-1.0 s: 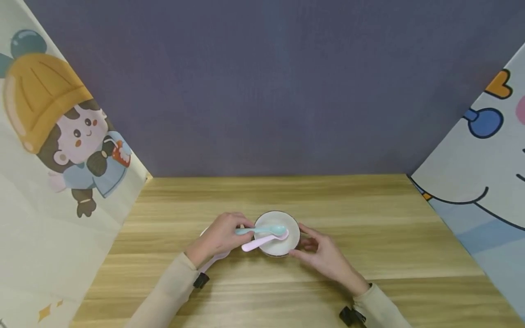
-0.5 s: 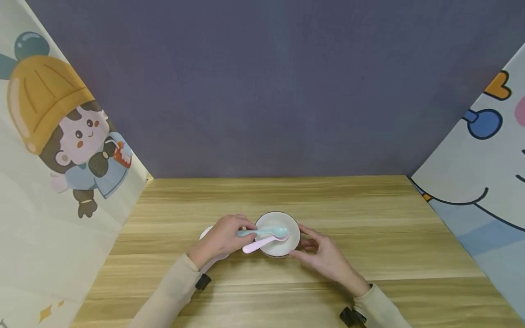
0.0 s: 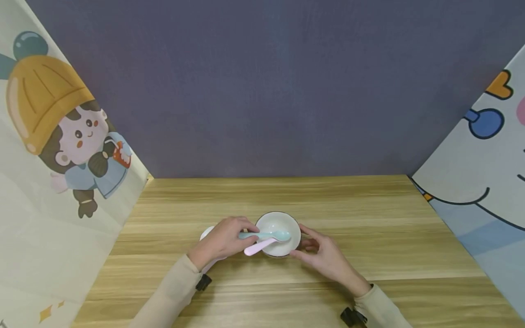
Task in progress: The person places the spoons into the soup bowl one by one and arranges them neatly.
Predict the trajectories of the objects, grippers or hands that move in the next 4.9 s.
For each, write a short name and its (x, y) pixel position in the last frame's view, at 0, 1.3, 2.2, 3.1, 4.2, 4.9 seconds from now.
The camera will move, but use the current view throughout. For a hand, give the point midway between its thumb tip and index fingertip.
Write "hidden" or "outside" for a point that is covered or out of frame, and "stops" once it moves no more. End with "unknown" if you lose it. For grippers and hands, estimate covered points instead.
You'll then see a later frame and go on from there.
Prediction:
white plastic spoon: (206, 233) (206, 233) (206, 233) (206, 233) (206, 233) (194, 248)
left hand: (261, 238) (261, 238) (246, 233) (218, 239) (200, 247) (197, 253)

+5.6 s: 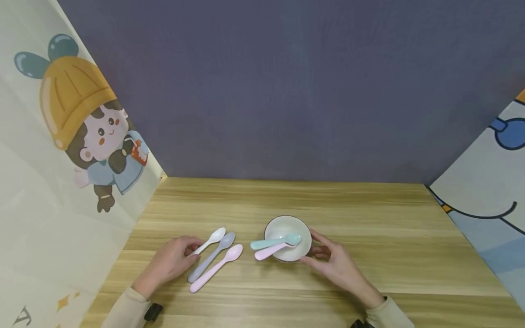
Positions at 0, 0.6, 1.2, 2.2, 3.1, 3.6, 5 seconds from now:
white plastic spoon: (203, 247) (204, 245) (204, 243) (207, 240) (209, 238) (210, 237) (214, 236)
left hand: (202, 253) (199, 254) (198, 252) (201, 246) (205, 244) (204, 242) (208, 239)

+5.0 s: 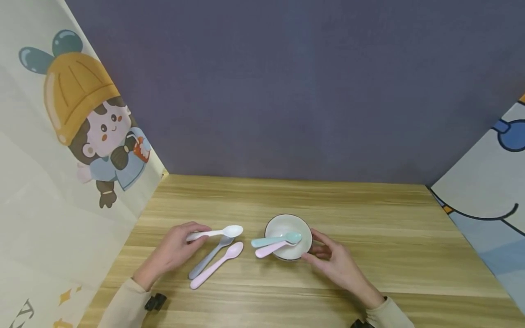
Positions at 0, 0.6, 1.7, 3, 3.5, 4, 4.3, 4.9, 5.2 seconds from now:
white plastic spoon: (215, 233) (220, 233) (231, 232) (245, 229) (252, 230) (259, 230) (263, 230) (268, 231) (271, 233)
left hand: (209, 237) (214, 237) (225, 235) (240, 232) (247, 232) (255, 233) (258, 232) (263, 233) (266, 234)

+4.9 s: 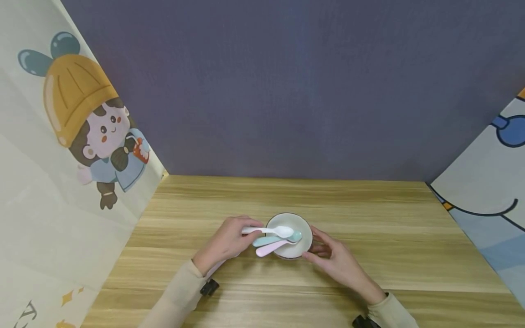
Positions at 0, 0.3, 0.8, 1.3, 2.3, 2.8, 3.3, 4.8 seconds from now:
white plastic spoon: (269, 231) (272, 232) (276, 232) (280, 234) stops
left hand: (264, 232) (267, 233) (273, 232) (276, 234) (273, 234) (267, 234) (258, 233) (230, 238)

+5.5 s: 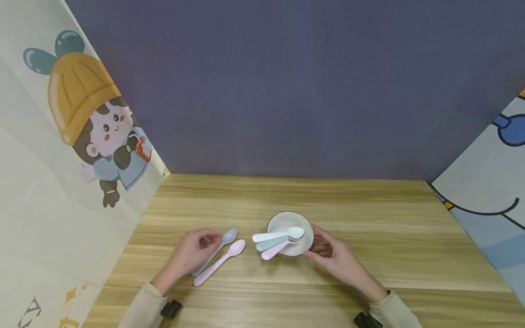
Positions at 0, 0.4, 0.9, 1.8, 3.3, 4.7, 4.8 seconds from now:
gray-purple plastic spoon: (216, 251) (216, 251) (216, 250) (216, 248) (218, 243) (226, 239) (227, 239)
left hand: (222, 243) (219, 247) (218, 254) (216, 256) (214, 248) (222, 244) (224, 244)

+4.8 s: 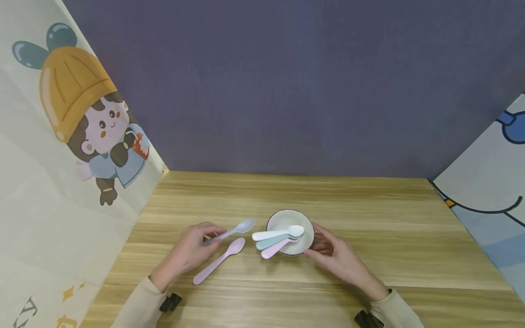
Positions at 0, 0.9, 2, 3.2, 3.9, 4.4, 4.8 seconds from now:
gray-purple plastic spoon: (228, 234) (238, 232) (252, 229) (260, 229) (265, 228) (269, 228) (271, 228)
left hand: (225, 239) (234, 236) (247, 233) (255, 230) (260, 229) (263, 229) (266, 230)

